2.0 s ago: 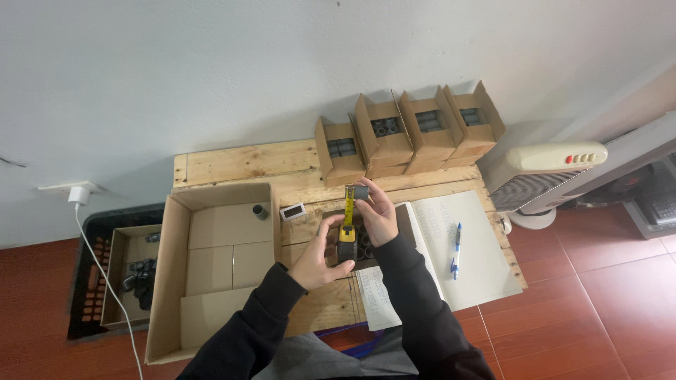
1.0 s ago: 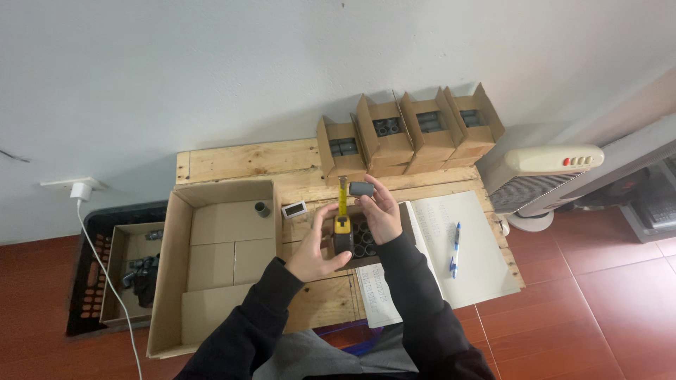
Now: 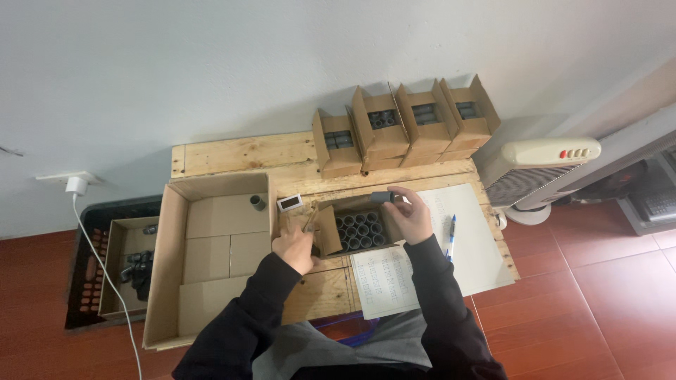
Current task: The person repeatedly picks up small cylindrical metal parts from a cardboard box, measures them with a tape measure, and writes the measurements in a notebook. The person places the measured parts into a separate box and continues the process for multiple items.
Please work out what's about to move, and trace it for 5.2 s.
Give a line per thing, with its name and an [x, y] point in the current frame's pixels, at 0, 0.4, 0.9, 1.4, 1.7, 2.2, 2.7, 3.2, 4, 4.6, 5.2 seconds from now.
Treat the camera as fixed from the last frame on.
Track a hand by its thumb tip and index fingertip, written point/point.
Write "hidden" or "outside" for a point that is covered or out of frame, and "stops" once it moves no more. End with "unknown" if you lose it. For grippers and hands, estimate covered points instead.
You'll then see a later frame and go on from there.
small gray cylindrical fitting: [383, 197] [386, 205] [386, 210] [377, 212] [376, 209] hidden hidden hidden hidden hidden hidden
left hand: [314, 263]/[306, 243] [372, 246]/[358, 235] [406, 261]/[383, 230] [403, 264]/[382, 228] [403, 260]/[382, 225] [372, 247]/[367, 232] [377, 240]/[371, 228] [377, 241]/[371, 229] [370, 245]/[368, 235] [369, 244]/[368, 236] [337, 212]/[344, 207]
right hand: [385, 205]/[390, 187] [383, 212]/[381, 195] [381, 215]/[380, 201] [383, 212]/[376, 210] [402, 210]/[392, 204] [451, 236]/[452, 215] [448, 226]/[448, 217] [433, 233]/[435, 236] [468, 231]/[454, 221] [471, 236]/[456, 222] [473, 236]/[460, 221]

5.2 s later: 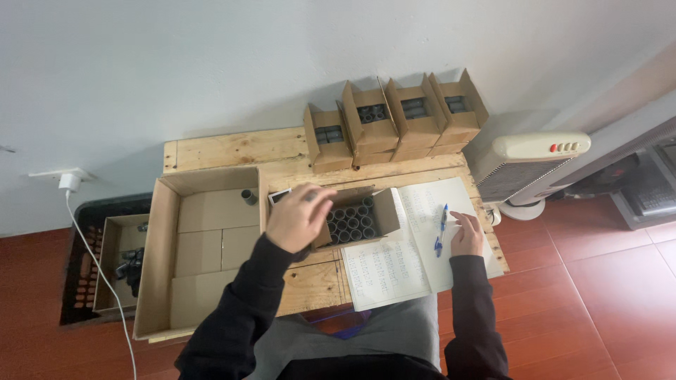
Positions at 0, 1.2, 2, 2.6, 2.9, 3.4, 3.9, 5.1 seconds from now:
black and yellow tape measure: [302, 253] hidden [305, 220] [323, 209] stops
small gray cylindrical fitting: [249, 196] [329, 191] [344, 172] stops
left hand: [327, 201]/[334, 196] [339, 198]/[326, 179] [315, 230]/[297, 209] [335, 221]/[330, 194] [336, 225]/[332, 196] [337, 223]/[331, 194] [338, 223]/[331, 193] [338, 225]/[329, 187]
right hand: [464, 227]/[451, 212] [332, 197]/[327, 181] [335, 181]/[344, 162] [338, 177]/[344, 160] [339, 177]/[343, 160] [340, 178]/[343, 160] [340, 178]/[343, 160] [341, 171]/[344, 159]

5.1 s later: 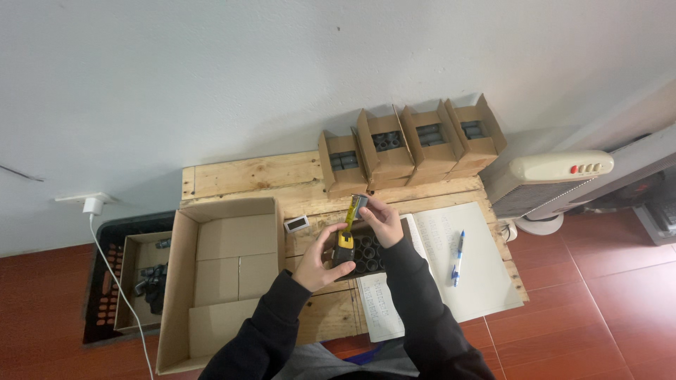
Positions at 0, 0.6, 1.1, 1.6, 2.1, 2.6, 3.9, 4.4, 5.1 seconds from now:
right hand: [357, 207]/[359, 192] [357, 207]/[360, 192] [359, 207]/[362, 192] [357, 206]/[360, 192] [373, 201]/[364, 190] [375, 201]/[363, 194] [370, 204]/[369, 192] [361, 209]/[369, 193] [359, 210]/[368, 194]

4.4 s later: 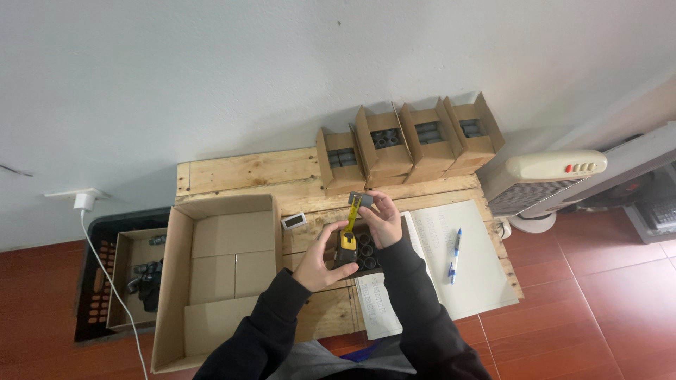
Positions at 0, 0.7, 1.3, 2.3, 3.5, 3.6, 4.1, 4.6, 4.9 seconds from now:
black and yellow tape measure: [346, 248] [346, 247] [346, 248] [324, 237] [304, 283] stops
small gray cylindrical fitting: [361, 199] [360, 200] [360, 201] [374, 196] [379, 222] [381, 222] [379, 228] stops
left hand: [359, 267]/[347, 223] [358, 266]/[345, 222] [357, 266]/[346, 221] [340, 252]/[324, 215] [379, 272]/[359, 254] [392, 282]/[373, 250] stops
right hand: [359, 207]/[368, 192] [357, 209]/[366, 192] [357, 209]/[366, 192] [379, 202]/[379, 188] [380, 231]/[384, 214] [380, 230]/[384, 213] [373, 235]/[373, 221] stops

